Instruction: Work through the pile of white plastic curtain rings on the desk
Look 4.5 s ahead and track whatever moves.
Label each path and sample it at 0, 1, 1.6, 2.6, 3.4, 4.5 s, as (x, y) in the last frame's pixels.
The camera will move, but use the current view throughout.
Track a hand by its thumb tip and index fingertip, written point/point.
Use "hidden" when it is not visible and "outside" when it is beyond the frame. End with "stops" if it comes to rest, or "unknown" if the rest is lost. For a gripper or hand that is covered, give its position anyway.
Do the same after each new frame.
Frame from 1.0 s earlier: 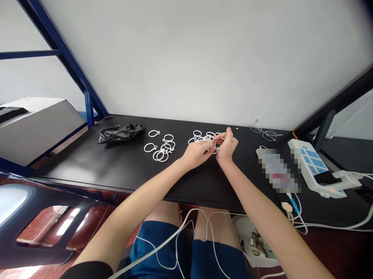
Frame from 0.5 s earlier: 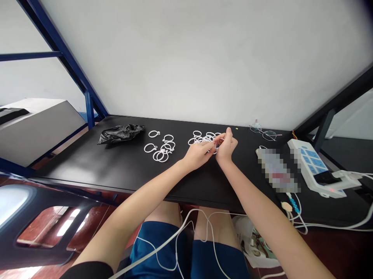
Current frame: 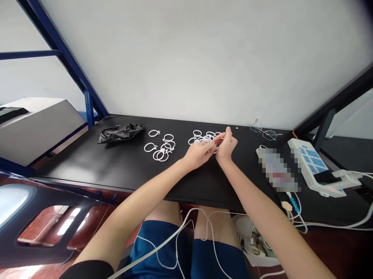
white plastic curtain ring: (215, 143) (214, 143) (206, 140) (205, 141) hidden hidden
white plastic curtain ring: (168, 137) (168, 137) (168, 137) (168, 137) hidden (204, 137)
left hand: (212, 148)/(210, 154) (211, 147)/(210, 149) (204, 143)/(204, 142) (203, 143)/(203, 145) (175, 145)/(177, 139) (206, 139)/(207, 131)
right hand: (230, 126)/(216, 142) (223, 127)/(214, 141) (223, 127)/(219, 131) (220, 129)/(218, 132) (220, 128)/(219, 132) (208, 131)/(207, 134)

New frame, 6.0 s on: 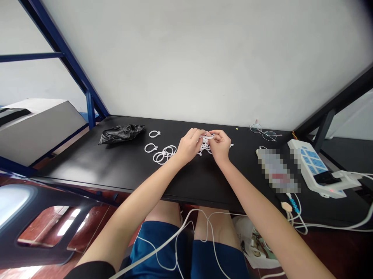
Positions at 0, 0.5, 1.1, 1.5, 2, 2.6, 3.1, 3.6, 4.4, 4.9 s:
white plastic curtain ring: (206, 138) (202, 136) (200, 138) (201, 139) (200, 140) (198, 141) (199, 141) (201, 139) (197, 142) (196, 143)
left hand: (201, 137)/(206, 135) (194, 136)/(200, 134) (199, 135)/(202, 136) (202, 137)/(203, 138) (202, 138)/(203, 138) (201, 138)/(203, 134) (203, 138)/(204, 135) (204, 138)/(204, 132) (198, 143)/(198, 144) (197, 144)/(198, 147)
right hand: (207, 133)/(209, 135) (200, 139)/(202, 134) (203, 135)/(203, 136) (205, 134)/(204, 136) (205, 135)/(203, 138) (199, 139)/(201, 137) (202, 137)/(200, 139) (206, 134)/(202, 138) (198, 140)/(194, 143) (197, 140)/(194, 144)

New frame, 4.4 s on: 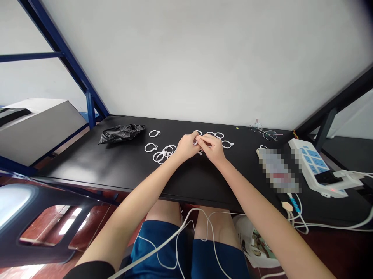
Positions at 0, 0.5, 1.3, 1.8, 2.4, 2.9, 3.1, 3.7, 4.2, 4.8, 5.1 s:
white plastic curtain ring: (197, 142) (196, 143) (196, 143) (196, 142) (197, 142) (194, 142) (188, 145) stops
white plastic curtain ring: (150, 147) (150, 147) (150, 147) (150, 147) (150, 147) (150, 147) (150, 147) (161, 135) (166, 132) stops
small bunch of white curtain rings: (164, 154) (164, 154) (164, 154) (164, 154) (164, 154) (164, 154) (164, 154) (164, 154) (164, 154) (170, 151) (171, 143)
left hand: (198, 142)/(198, 143) (197, 144)/(198, 146) (197, 144)/(198, 147) (198, 143)/(198, 141) (198, 143)/(197, 138) (196, 140)/(193, 135) (183, 137)/(177, 131) (182, 142)/(175, 136) (180, 140)/(179, 138) (174, 161)/(175, 147) (175, 149)/(173, 138)
right hand: (198, 139)/(194, 142) (197, 140)/(194, 144) (198, 139)/(194, 143) (197, 141)/(195, 140) (198, 142)/(196, 140) (199, 140)/(197, 142) (199, 140)/(197, 143) (199, 140)/(198, 143) (200, 139)/(199, 142) (202, 139)/(199, 139) (203, 138)/(200, 138)

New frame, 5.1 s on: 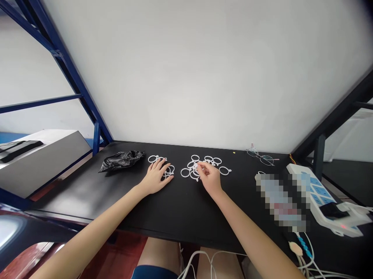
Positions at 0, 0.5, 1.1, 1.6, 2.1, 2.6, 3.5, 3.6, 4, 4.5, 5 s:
white plastic curtain ring: (153, 159) (154, 157) (157, 155) (191, 161) (193, 166) (190, 169) stops
left hand: (172, 176)/(171, 165) (162, 157)/(163, 153) (159, 152)/(158, 155) (193, 158)/(192, 169) (193, 163)/(192, 172) (189, 161)/(191, 169) (186, 161)/(187, 172) (186, 160)/(188, 171) (186, 159)/(189, 170) (184, 158)/(190, 166) (186, 160)/(190, 168)
right hand: (199, 166)/(196, 166) (201, 164)/(199, 163) (202, 164)/(201, 163) (194, 160)/(193, 159) (196, 163)/(193, 163) (192, 166)/(198, 177) (189, 171)/(194, 180) stops

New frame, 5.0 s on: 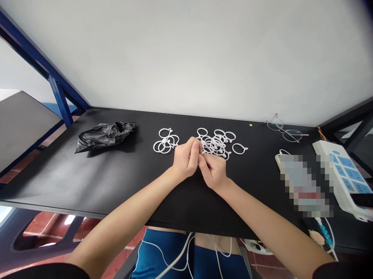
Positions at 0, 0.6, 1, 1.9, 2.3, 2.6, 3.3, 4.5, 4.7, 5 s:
white plastic curtain ring: (200, 156) (202, 157) (202, 157) (201, 157) (201, 157) (201, 157) (199, 159) (189, 165) stops
small bunch of white curtain rings: (166, 143) (166, 143) (166, 143) (166, 143) (166, 143) (166, 143) (166, 143) (158, 141) (157, 143) (156, 144)
left hand: (197, 143)/(201, 153) (201, 143)/(205, 156) (202, 144)/(201, 159) (200, 143)/(197, 160) (200, 143)/(197, 159) (199, 143)/(198, 158) (202, 144)/(199, 150) (176, 139)/(183, 132) stops
right hand: (199, 158)/(203, 171) (203, 153)/(209, 167) (203, 152)/(209, 168) (203, 152)/(207, 166) (203, 151)/(208, 166) (203, 152)/(209, 166) (203, 150)/(211, 166) stops

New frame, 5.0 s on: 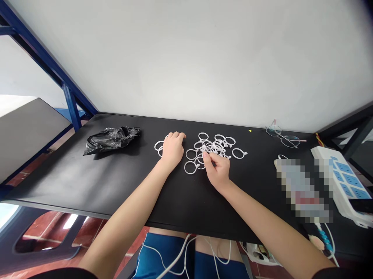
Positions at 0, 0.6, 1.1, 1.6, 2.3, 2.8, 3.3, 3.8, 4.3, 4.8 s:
white plastic curtain ring: (171, 137) (177, 138) (182, 139) (195, 149) (195, 151) (195, 149) (196, 153) stops
left hand: (177, 142)/(185, 139) (182, 141)/(180, 136) (178, 141)/(185, 138) (191, 147)/(194, 153) (189, 148)/(193, 154) (195, 145)/(199, 144) (194, 143)/(198, 154) stops
right hand: (204, 155)/(213, 170) (204, 154)/(213, 169) (204, 154)/(213, 169) (199, 157)/(200, 157) (198, 158)/(197, 157) (199, 158)/(196, 159) stops

